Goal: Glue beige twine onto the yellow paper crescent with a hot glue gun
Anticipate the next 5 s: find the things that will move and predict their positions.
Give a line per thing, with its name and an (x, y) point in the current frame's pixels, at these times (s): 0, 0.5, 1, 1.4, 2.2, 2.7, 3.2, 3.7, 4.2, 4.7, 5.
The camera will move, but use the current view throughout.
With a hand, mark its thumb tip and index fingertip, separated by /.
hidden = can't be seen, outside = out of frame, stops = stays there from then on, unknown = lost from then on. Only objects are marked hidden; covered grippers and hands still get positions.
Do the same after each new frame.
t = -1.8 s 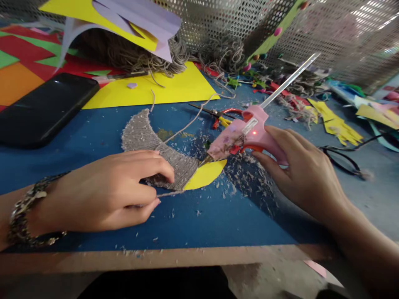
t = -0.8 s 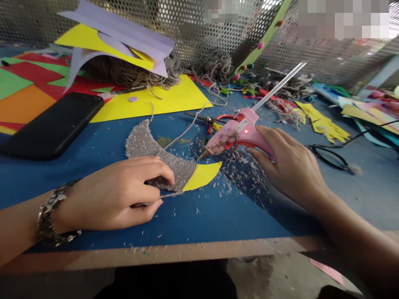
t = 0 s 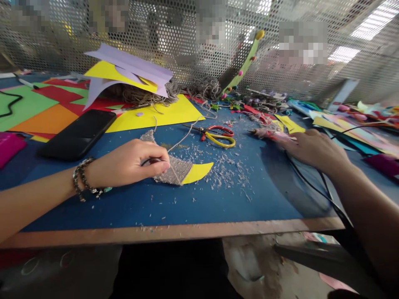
beige twine strand: (169, 163) (183, 152) (178, 152) (180, 151) (184, 152) (183, 152) (184, 151) (187, 160) stops
left hand: (170, 164)/(159, 173) (184, 153)/(180, 158) (177, 186)/(177, 141) (186, 183)/(184, 144) (181, 183)/(188, 157) (182, 184)/(186, 164) (181, 183)/(186, 163) (180, 183)/(190, 151) (182, 182)/(186, 157) (184, 184)/(189, 156) (184, 183)/(189, 156)
right hand: (274, 139)/(287, 143) (189, 178)/(180, 174) (189, 170)/(192, 170) (186, 176)/(186, 177) (188, 174)/(187, 174) (189, 174)/(187, 175) (191, 173)/(187, 177) (199, 175)/(204, 181) stops

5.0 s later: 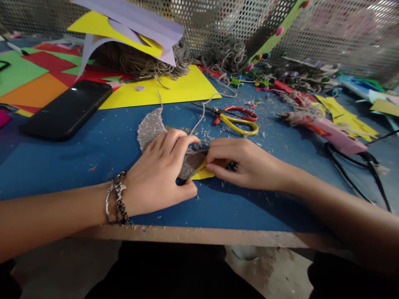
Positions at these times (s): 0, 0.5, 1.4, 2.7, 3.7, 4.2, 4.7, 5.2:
left hand: (187, 176)/(197, 143) (185, 176)/(197, 142) (182, 173)/(189, 154) (182, 172)/(192, 153) (177, 171)/(191, 157) (178, 145)/(183, 153) (196, 177)/(192, 163) (191, 176)/(189, 168)
right hand: (208, 166)/(214, 173) (208, 164)/(218, 171) (215, 156)/(218, 161) (210, 153)/(219, 155) stops

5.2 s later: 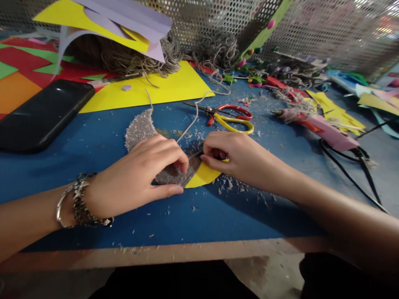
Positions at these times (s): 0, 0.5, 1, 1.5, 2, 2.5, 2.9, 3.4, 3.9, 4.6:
beige twine strand: (190, 157) (184, 160) (181, 159) (178, 158) (178, 159) (182, 137) (183, 136) (181, 136) (186, 159) (178, 159)
left hand: (185, 184)/(182, 175) (179, 181)/(170, 186) (160, 164)/(155, 171) (109, 58)/(95, 79) (175, 170)/(191, 144) (180, 182)/(198, 161) (178, 183)/(199, 161) (176, 183)/(196, 163) (177, 174)/(179, 167) (149, 114)/(139, 121)

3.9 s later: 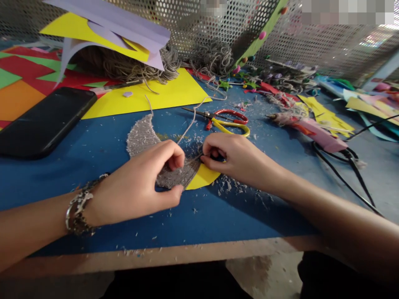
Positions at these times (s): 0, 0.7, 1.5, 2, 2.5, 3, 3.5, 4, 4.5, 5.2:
beige twine strand: (186, 162) (178, 162) (179, 163) (182, 139) (180, 141) stops
left hand: (178, 177)/(180, 170) (151, 121)/(141, 127) (177, 174)/(189, 153) (181, 183)/(195, 168) (180, 184)/(191, 177) (180, 182)/(190, 174) (180, 183)/(192, 176) (179, 182)/(185, 181) (180, 182)/(182, 185) (180, 182)/(180, 189)

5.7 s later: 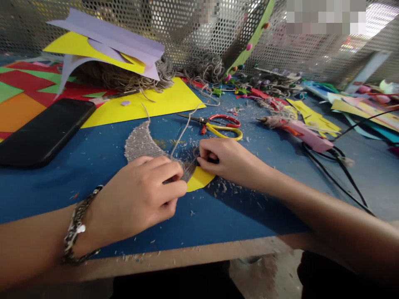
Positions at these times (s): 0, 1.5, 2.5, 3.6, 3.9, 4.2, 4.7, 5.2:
beige twine strand: (173, 156) (174, 149) (173, 156) (174, 153) (173, 155) (173, 156) (176, 170) (174, 157)
left hand: (174, 189)/(175, 199) (174, 187)/(187, 176) (180, 190)/(179, 194) (182, 196)/(178, 192) (182, 190)/(180, 192) (173, 194)/(174, 197) (168, 152)/(170, 173) (181, 193)/(179, 193)

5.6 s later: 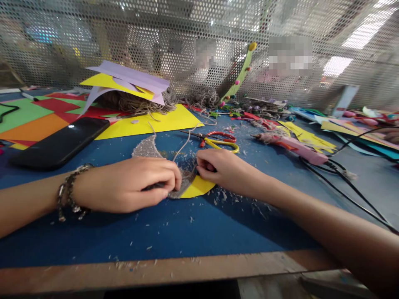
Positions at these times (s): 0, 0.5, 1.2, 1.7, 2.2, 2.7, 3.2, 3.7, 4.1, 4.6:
left hand: (171, 184)/(170, 200) (149, 123)/(136, 142) (176, 199)/(178, 200) (171, 199)/(169, 197) (182, 197)/(178, 198) (178, 177)/(171, 187) (142, 112)/(137, 123) (150, 139)/(149, 130) (152, 140)/(151, 140) (175, 197)/(185, 194)

